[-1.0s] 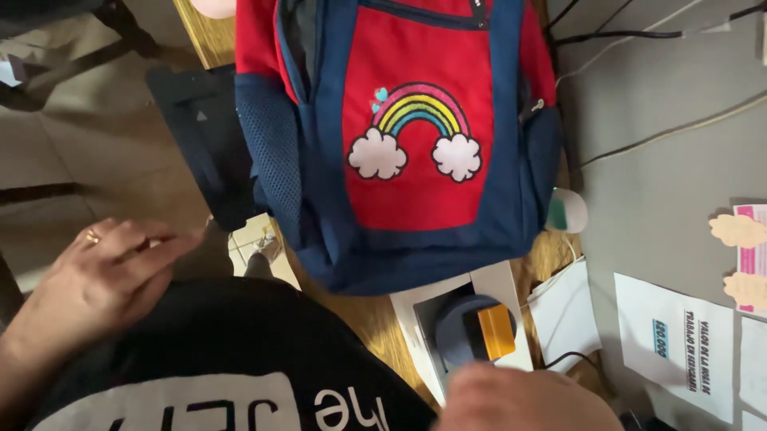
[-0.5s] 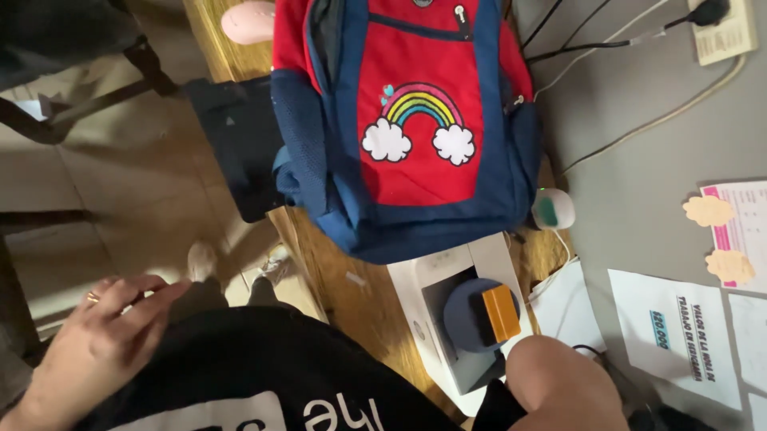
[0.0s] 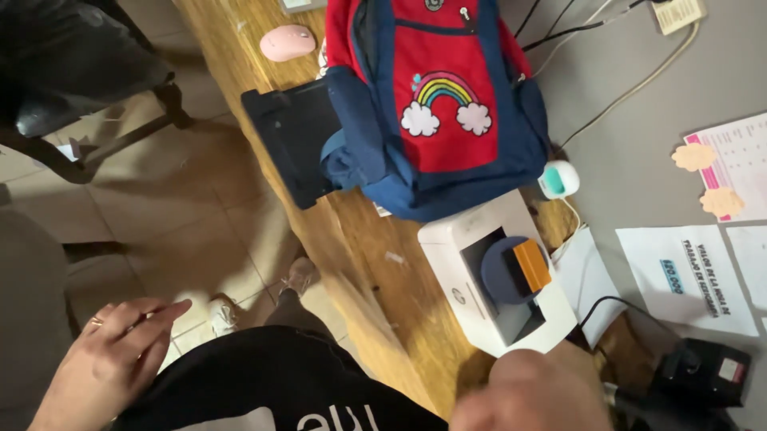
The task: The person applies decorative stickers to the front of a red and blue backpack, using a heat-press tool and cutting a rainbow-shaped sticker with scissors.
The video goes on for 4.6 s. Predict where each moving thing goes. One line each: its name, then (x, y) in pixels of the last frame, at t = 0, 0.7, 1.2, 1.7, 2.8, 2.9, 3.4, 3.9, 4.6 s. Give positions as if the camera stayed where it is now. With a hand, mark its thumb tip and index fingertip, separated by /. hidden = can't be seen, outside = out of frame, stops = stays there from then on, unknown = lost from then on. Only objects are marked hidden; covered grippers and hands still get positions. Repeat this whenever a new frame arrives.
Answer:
left hand: (166, 327)/(181, 303) (313, 199)/(330, 181) (303, 208)/(314, 189) (309, 203)/(318, 187) (307, 215)/(315, 196) stops
right hand: (486, 430)/(456, 422) (455, 118)/(446, 96) (451, 106)/(428, 92) (448, 104)/(426, 94) (448, 106)/(426, 96) (448, 107)/(425, 97) (445, 106)/(422, 97) (443, 99)/(429, 90) (446, 97)/(446, 95)

